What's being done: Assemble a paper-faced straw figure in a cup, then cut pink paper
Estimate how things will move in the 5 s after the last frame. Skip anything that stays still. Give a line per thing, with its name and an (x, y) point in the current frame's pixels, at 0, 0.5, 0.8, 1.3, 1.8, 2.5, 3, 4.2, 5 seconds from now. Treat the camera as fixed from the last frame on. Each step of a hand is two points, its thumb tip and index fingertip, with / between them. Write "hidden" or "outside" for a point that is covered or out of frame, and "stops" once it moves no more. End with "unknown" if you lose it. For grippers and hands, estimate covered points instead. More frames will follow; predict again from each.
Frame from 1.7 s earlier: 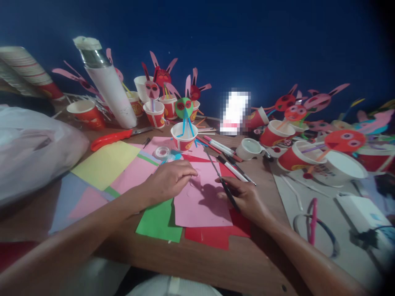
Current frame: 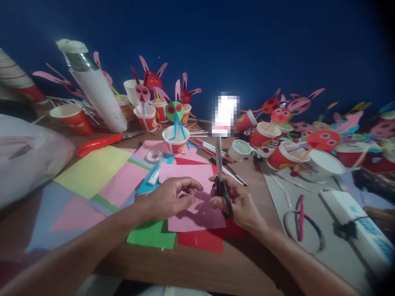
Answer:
black-handled scissors: (220, 179) (208, 188) (222, 176) (214, 181) (205, 196) (205, 199) (206, 199) stops
small pink paper piece: (195, 196) (200, 196) (203, 192) (203, 191) (177, 170) (175, 167) (175, 166) (173, 166) (174, 170)
left hand: (195, 199)/(202, 193) (199, 201)/(204, 190) (198, 186)/(199, 186) (203, 190)/(199, 196) (178, 171)/(176, 174) (182, 176)/(182, 181) (181, 177)/(180, 183) (181, 177)/(178, 183) (181, 181)/(176, 185)
right hand: (208, 200)/(210, 181) (204, 206)/(207, 190) (209, 193)/(219, 179) (204, 199)/(212, 184) (205, 215)/(202, 203) (204, 219)/(200, 204) (203, 219)/(200, 203) (203, 217)/(201, 205) (209, 218)/(204, 208)

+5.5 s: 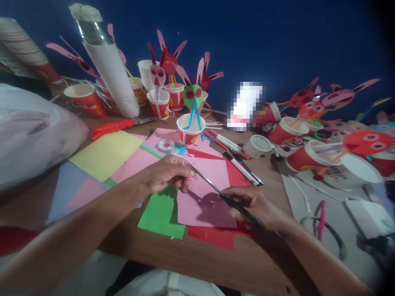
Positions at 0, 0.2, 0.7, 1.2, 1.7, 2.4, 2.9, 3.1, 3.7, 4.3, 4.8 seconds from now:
left hand: (195, 175)/(188, 178) (198, 173)/(192, 177) (197, 167)/(194, 171) (194, 171)/(191, 173) (193, 171)/(190, 174) (195, 171)/(192, 173) (193, 172)/(190, 173) (192, 172)/(190, 174) (190, 175)/(186, 176) (188, 178)/(182, 178) (192, 173)/(188, 175)

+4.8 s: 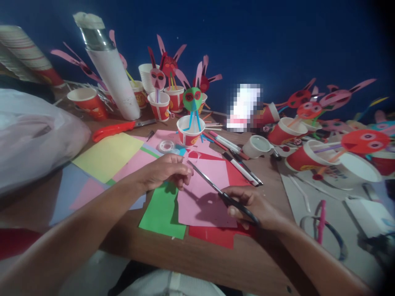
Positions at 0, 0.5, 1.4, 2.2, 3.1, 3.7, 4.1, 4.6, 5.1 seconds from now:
left hand: (192, 173)/(189, 176) (194, 161)/(190, 167) (192, 163)/(189, 169) (192, 165)/(186, 169) (189, 169)/(180, 170) (189, 171)/(179, 171) (190, 171)/(181, 172) (190, 172)/(181, 174) (189, 174)/(179, 174)

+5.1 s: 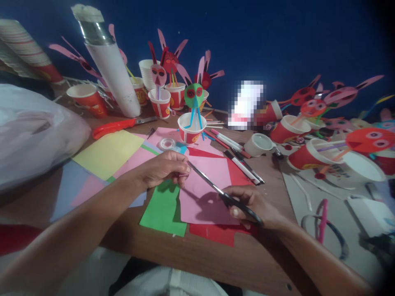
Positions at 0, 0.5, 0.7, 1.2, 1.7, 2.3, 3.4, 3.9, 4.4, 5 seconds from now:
left hand: (190, 172)/(180, 172) (188, 176)/(180, 175) (188, 177)/(180, 177) (189, 178)/(179, 177) (197, 163)/(192, 168) (194, 162)/(190, 166) (194, 165)/(191, 170) stops
right hand: (227, 214)/(217, 204) (231, 217)/(218, 204) (229, 217)/(218, 205) (228, 218)/(217, 205) (227, 205)/(219, 195) (224, 207)/(217, 199) stops

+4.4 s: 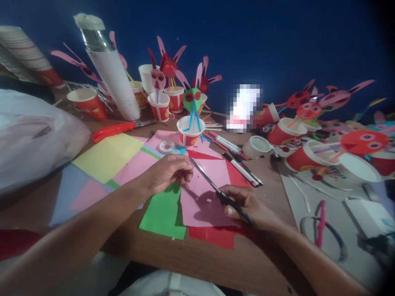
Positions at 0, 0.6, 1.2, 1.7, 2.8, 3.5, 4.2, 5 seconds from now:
left hand: (193, 169)/(189, 171) (194, 169)/(190, 172) (193, 169)/(190, 173) (194, 169)/(190, 173) (192, 170)/(188, 175) (190, 172)/(187, 177) (189, 174)/(183, 177) (194, 162)/(191, 167)

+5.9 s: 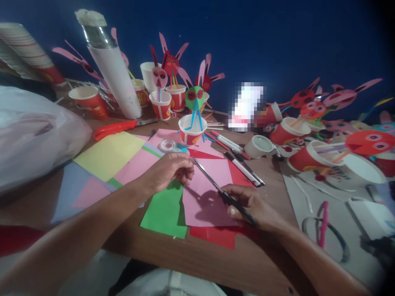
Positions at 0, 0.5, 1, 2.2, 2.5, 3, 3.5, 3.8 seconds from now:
left hand: (193, 166)/(192, 169) (194, 170)/(191, 175) (194, 171)/(191, 176) (194, 171)/(191, 177) (195, 171)/(191, 177) stops

